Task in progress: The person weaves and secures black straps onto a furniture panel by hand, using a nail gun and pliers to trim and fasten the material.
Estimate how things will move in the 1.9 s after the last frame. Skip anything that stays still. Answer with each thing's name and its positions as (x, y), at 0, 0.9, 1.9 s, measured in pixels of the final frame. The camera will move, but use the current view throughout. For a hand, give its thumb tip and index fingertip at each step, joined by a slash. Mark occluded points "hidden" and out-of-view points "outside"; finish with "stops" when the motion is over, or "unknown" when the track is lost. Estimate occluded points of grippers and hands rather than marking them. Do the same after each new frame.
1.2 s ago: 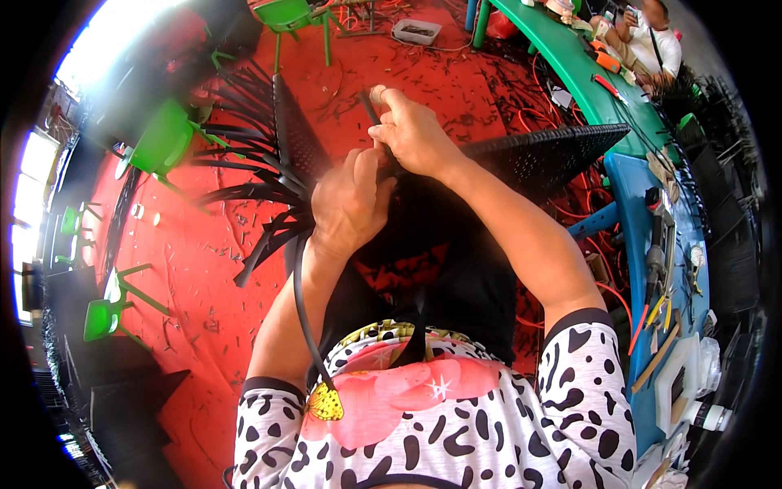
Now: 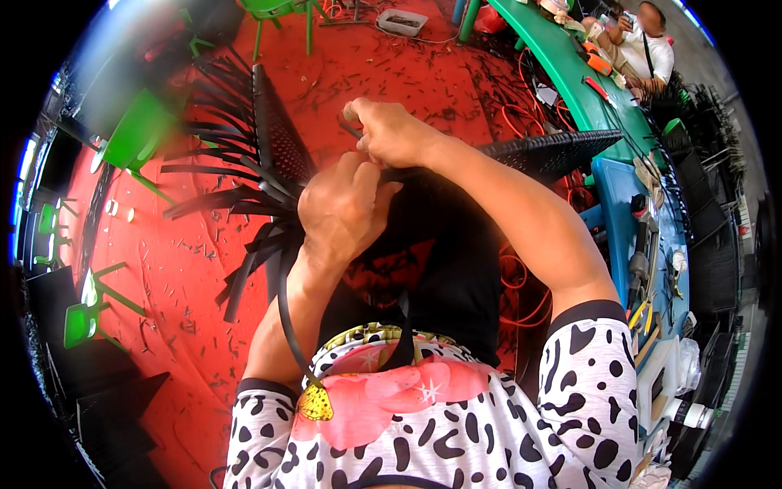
black weaving strap: (357, 134) (373, 132) (385, 151)
left hand: (388, 183)/(372, 175) (384, 177)/(385, 162) (372, 176)/(386, 160)
right hand: (360, 133)/(349, 108) (369, 127)/(353, 109) (394, 148)/(376, 145)

